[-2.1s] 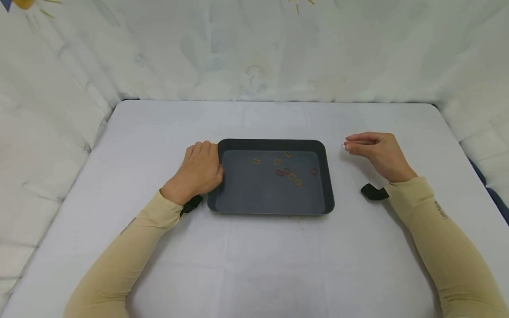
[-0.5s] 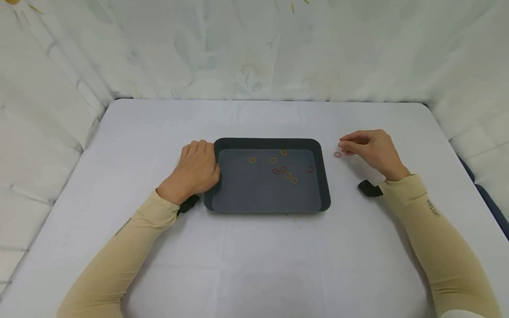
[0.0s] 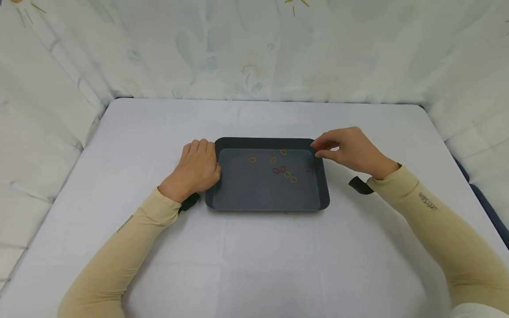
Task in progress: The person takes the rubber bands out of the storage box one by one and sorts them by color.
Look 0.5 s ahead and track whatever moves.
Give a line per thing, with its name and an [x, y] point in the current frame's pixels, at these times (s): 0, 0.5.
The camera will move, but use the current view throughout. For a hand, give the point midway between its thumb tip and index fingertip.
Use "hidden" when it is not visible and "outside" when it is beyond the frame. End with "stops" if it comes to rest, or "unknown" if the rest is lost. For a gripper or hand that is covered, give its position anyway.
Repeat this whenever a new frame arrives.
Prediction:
right hand: [310, 152] [297, 168]

